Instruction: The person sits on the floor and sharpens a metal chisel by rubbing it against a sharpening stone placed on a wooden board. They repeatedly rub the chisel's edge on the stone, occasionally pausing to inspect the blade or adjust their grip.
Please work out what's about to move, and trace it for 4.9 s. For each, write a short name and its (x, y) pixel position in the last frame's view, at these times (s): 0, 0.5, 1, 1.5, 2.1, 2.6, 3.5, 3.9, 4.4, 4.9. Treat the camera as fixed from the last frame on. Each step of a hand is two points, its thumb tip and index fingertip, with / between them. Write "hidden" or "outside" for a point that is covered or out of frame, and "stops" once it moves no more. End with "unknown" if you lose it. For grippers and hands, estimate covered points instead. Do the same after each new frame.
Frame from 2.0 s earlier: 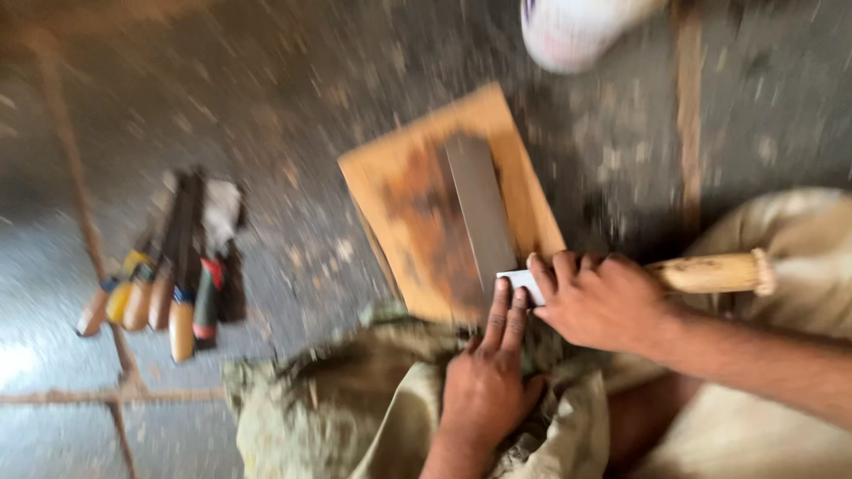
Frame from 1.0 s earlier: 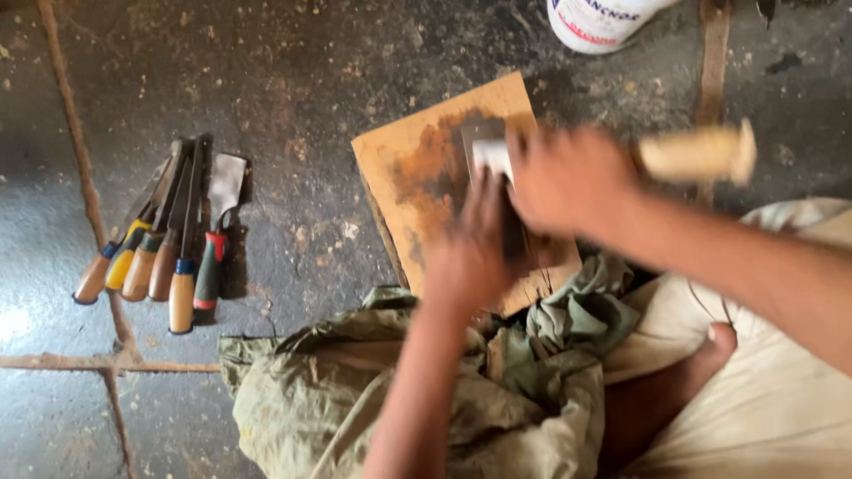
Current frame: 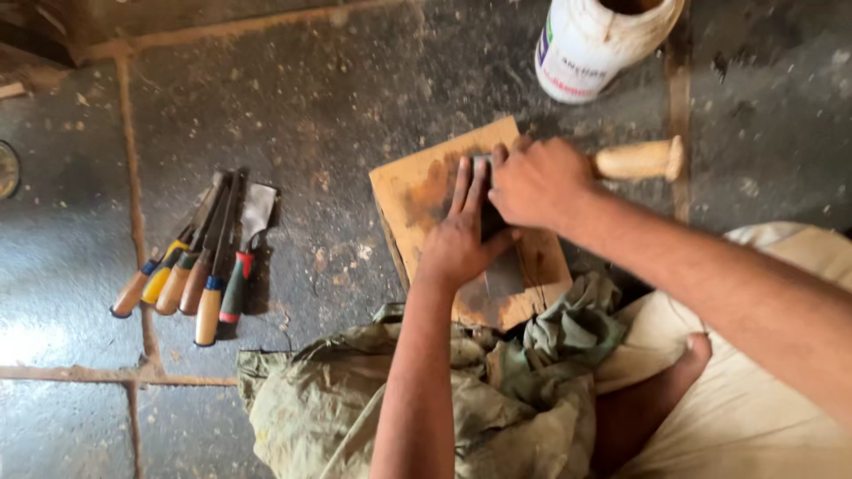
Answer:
wide chisel with wooden handle: (579, 164) (587, 181) (591, 200) (602, 250) (594, 214) (613, 283) (600, 162) (597, 144) (603, 210) (610, 260)
left hand: (516, 253)/(476, 177) (532, 286)/(493, 207) (523, 299)/(493, 220) (539, 345)/(497, 256) (547, 298)/(493, 222) (549, 387)/(513, 296) (542, 255)/(496, 191) (529, 254)/(489, 184) (556, 298)/(504, 226) (563, 375)/(505, 284)
right hand: (505, 200)/(516, 176) (512, 221)/(523, 176) (515, 241)/(520, 188) (524, 274)/(527, 226) (521, 238)/(520, 193) (536, 306)/(528, 255) (525, 206)/(533, 156) (516, 192)/(524, 147) (532, 245)/(527, 195) (527, 298)/(527, 242)

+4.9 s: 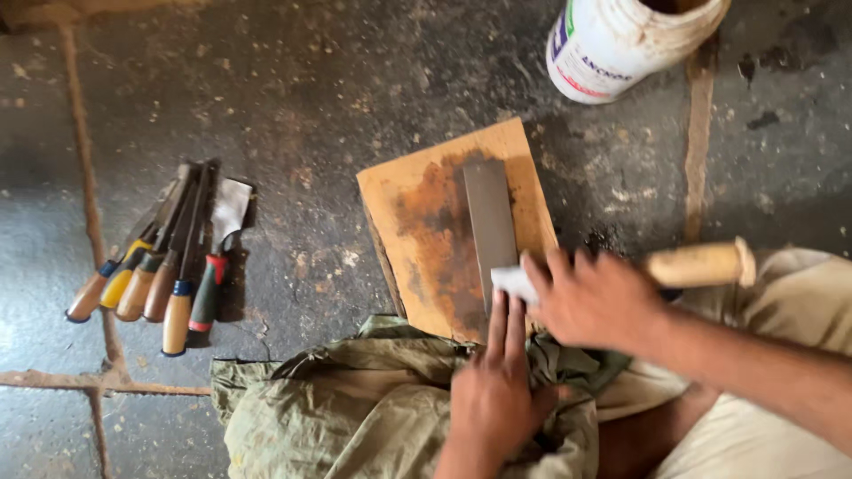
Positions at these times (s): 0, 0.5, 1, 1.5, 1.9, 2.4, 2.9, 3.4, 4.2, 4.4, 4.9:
wide chisel with wooden handle: (622, 273) (608, 278) (614, 263) (620, 209) (622, 128) (618, 149) (621, 128) (618, 157) (637, 290) (615, 170) (626, 141)
left hand: (567, 393)/(508, 294) (560, 396)/(502, 301) (548, 383)/(499, 286) (548, 325)/(494, 242) (549, 244)/(491, 154) (553, 265)/(486, 180) (548, 269)/(492, 183) (542, 269)/(488, 188) (559, 404)/(513, 304) (544, 282)/(485, 205) (531, 249)/(490, 172)
right hand: (530, 307)/(531, 247) (524, 310)/(525, 251) (526, 290)/(530, 235) (529, 254)/(532, 190) (522, 171)/(538, 112) (521, 187)/(535, 132) (529, 194)/(546, 140) (524, 202)/(539, 149) (542, 310)/(542, 245) (531, 220)/(544, 171) (525, 185)/(540, 130)

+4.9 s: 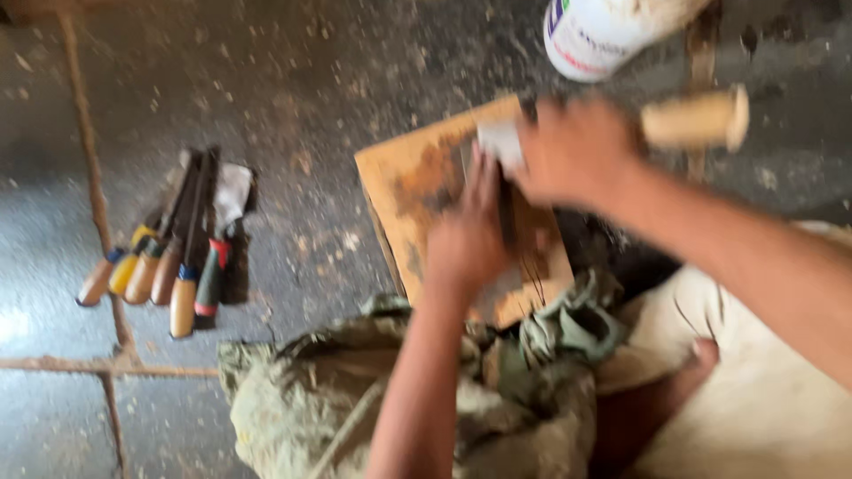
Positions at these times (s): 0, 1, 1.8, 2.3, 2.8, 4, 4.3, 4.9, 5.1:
wide chisel with wooden handle: (612, 130) (617, 221) (598, 146) (617, 183) (620, 241) (609, 163) (605, 155) (611, 228) (604, 179)
left hand: (523, 237)/(483, 162) (535, 308)/(493, 234) (518, 261)/(474, 190) (513, 276)/(495, 201) (507, 327)/(505, 255) (542, 279)/(485, 198) (527, 272)/(482, 200) (533, 351)/(499, 258) (497, 279)/(490, 209)
right hand: (518, 174)/(531, 122) (531, 253)/(542, 195) (517, 201)/(533, 153) (530, 228)/(546, 164) (537, 283)/(540, 218) (528, 211)/(545, 164) (522, 201)/(531, 143) (534, 261)/(535, 203) (525, 229)/(535, 176)

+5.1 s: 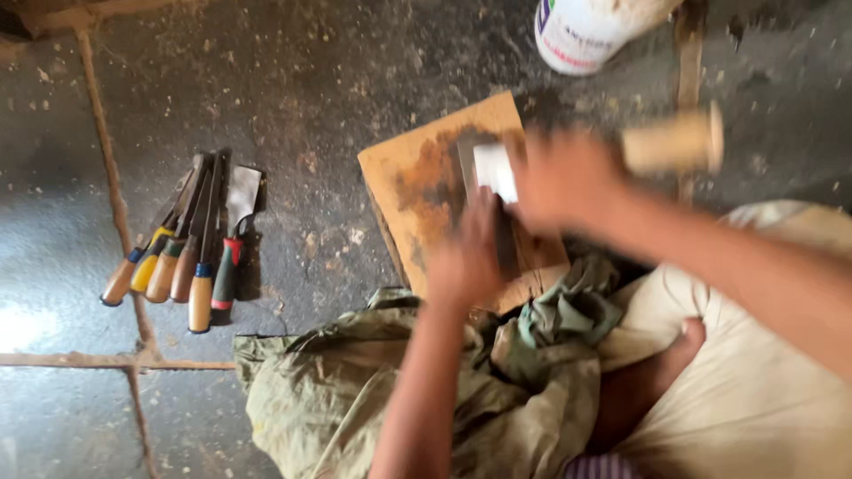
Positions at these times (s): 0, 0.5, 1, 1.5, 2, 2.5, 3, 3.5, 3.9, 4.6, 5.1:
wide chisel with wooden handle: (598, 153) (598, 101) (605, 116) (604, 157) (612, 210) (613, 265) (687, 286) (791, 463) (746, 454) (674, 420) (632, 413)
left hand: (494, 257)/(485, 188) (515, 229)/(475, 161) (526, 226)/(481, 149) (484, 250)/(488, 190) (525, 304)/(497, 236) (539, 357)/(506, 280) (548, 363)/(526, 306) (567, 354)/(544, 297) (554, 328)/(555, 310) (608, 397)/(597, 354) (619, 409)/(610, 348)
right hand: (520, 206)/(529, 153) (511, 147)/(534, 102) (521, 167)/(548, 130) (524, 209)/(533, 144) (535, 246)/(538, 192) (533, 279)/(531, 229) (576, 309)/(595, 255) outside/(706, 390) outside/(669, 387) (725, 435)/(625, 381) (616, 430)/(617, 362)

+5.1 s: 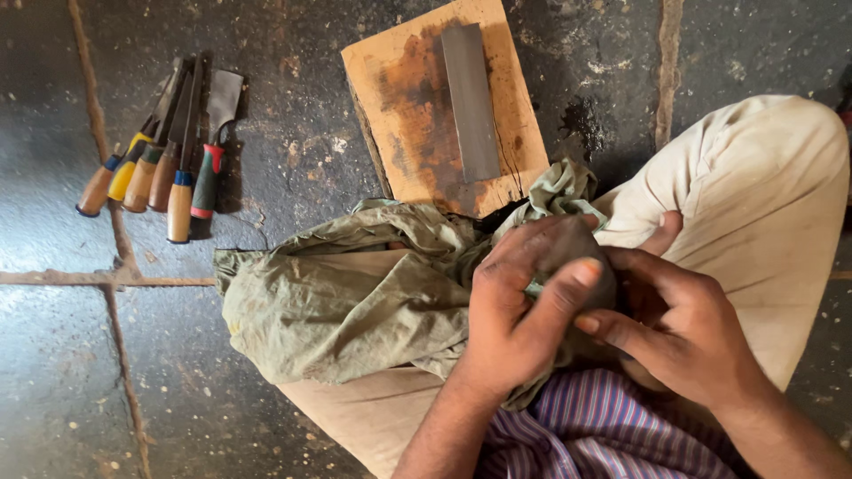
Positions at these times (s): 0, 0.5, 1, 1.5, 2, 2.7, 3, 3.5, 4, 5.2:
wide chisel with wooden handle: (606, 295) (595, 307) (591, 312) (592, 315) (583, 317) (586, 315) (578, 324) (559, 317) (553, 314) (581, 104)
grey rectangular sharpening stone: (470, 102) (470, 102) (470, 102) (470, 102) (470, 102) (470, 102) (470, 102) (470, 102) (470, 102) (464, 118)
left hand: (590, 267)/(584, 220) (540, 276)/(603, 258) (530, 278)/(594, 260) (552, 282)/(597, 278) (550, 284)/(591, 306) (524, 270)/(581, 282) (454, 258)/(516, 304) (479, 266)/(530, 309) (476, 293)/(518, 311) (505, 193)/(448, 166)
right hand: (591, 325)/(594, 266) (581, 328)/(577, 326) (579, 330)/(574, 328) (573, 336)/(573, 329) (566, 330)/(572, 315) (564, 324)/(578, 314) (577, 327)/(575, 287) (571, 320)/(565, 276) (562, 320)/(556, 276) (536, 125)/(550, 61)

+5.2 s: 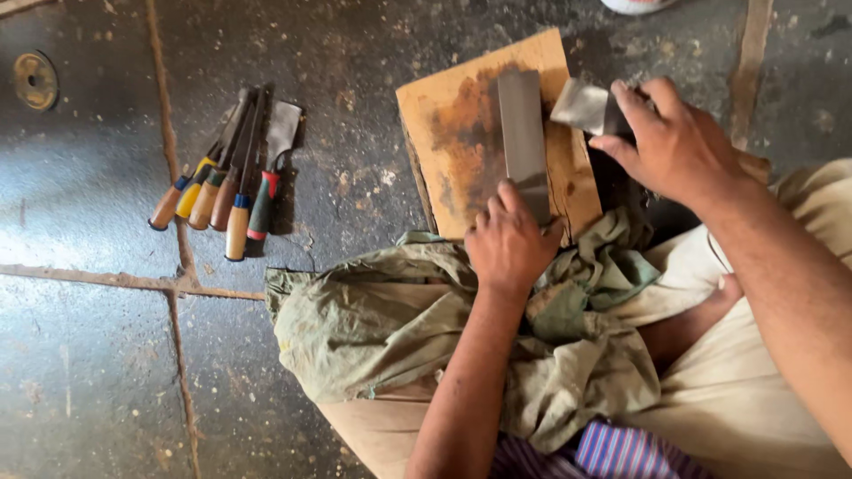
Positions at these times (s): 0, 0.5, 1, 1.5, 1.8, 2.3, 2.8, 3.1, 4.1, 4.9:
wide chisel with wooden handle: (652, 133) (647, 133) (634, 149) (626, 144) (626, 145) (626, 166) (622, 180) (615, 89) (633, 152) (629, 99)
grey rectangular sharpening stone: (524, 146) (499, 155) (526, 139) stops
left hand: (560, 222)/(503, 190) (499, 216)/(505, 193) (479, 222)/(469, 202) (565, 211)/(537, 130) (570, 216)/(540, 125) (574, 253)/(538, 157) (578, 246)/(535, 144) (555, 170)/(512, 78) (547, 198)/(546, 109) (588, 156)/(541, 54)
right hand: (599, 151)/(622, 85) (591, 148)/(620, 81) (578, 168)/(597, 107) (570, 165)/(572, 109) (587, 152)/(627, 142) (587, 163)/(625, 153) (584, 169)/(623, 162) (568, 98)/(611, 104) (595, 160)/(634, 150) (582, 84)/(625, 96)

